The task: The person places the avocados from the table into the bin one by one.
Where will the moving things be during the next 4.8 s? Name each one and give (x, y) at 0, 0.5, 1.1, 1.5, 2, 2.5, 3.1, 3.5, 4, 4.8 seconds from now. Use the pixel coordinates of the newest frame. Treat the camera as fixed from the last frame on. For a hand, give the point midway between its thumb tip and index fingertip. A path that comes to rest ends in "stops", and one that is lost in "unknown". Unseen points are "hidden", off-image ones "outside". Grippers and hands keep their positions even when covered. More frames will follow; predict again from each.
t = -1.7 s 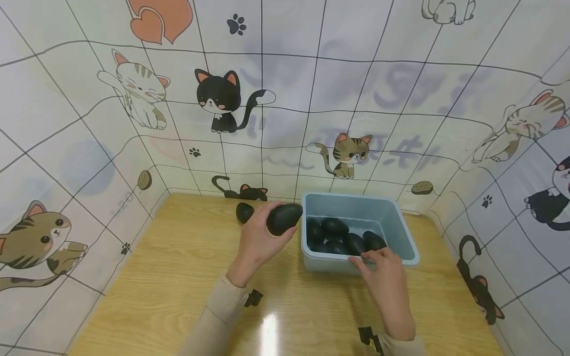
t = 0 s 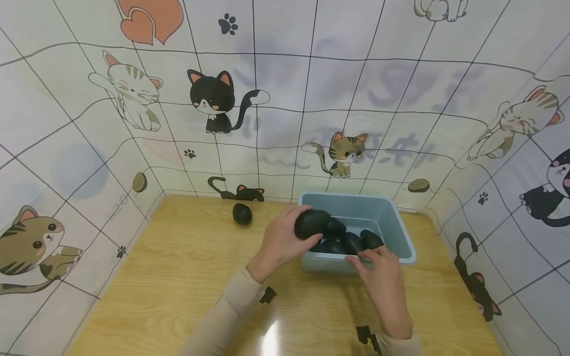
dark avocado: (312, 223) (319, 226) (323, 228) (326, 228) (319, 241) stops
left hand: (320, 222) (326, 225) (329, 226) (332, 226) (323, 223) (316, 222) (302, 222) (295, 223) (290, 225) (278, 225)

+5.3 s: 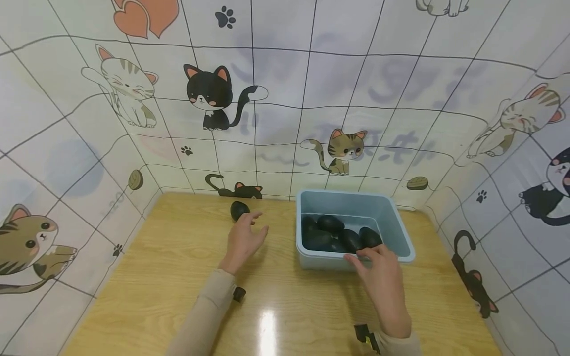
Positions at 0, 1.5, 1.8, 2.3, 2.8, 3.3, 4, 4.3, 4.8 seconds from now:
left hand: (269, 220) (250, 212) (249, 211) (249, 213) (248, 211) (247, 212) (246, 217) (248, 218) (254, 216)

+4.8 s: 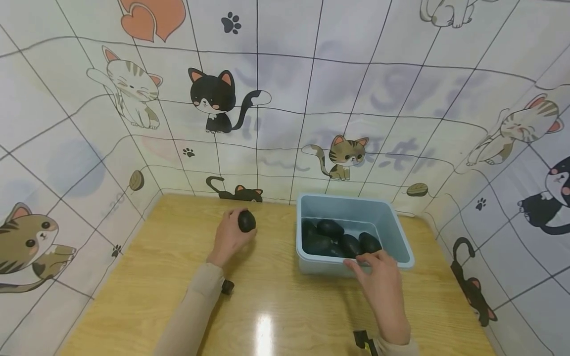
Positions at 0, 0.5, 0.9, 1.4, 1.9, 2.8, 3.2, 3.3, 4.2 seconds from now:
dark avocado: (246, 221) (255, 217) (261, 214) (266, 212) (274, 211) (290, 212) (298, 213) (300, 213) (314, 217)
left hand: (255, 219) (265, 215) (272, 213) (278, 211) (286, 209) (303, 212) (312, 212) (313, 213) (328, 216)

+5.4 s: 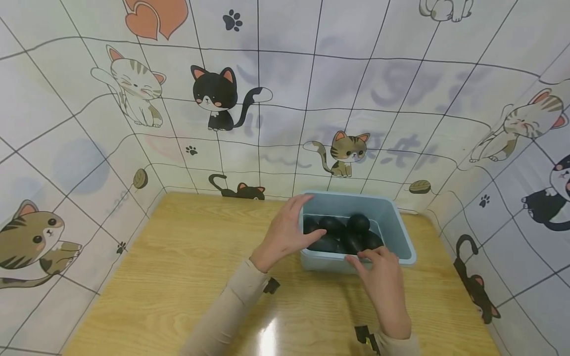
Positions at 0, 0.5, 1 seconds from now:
left hand: (323, 214) (316, 215) (307, 220)

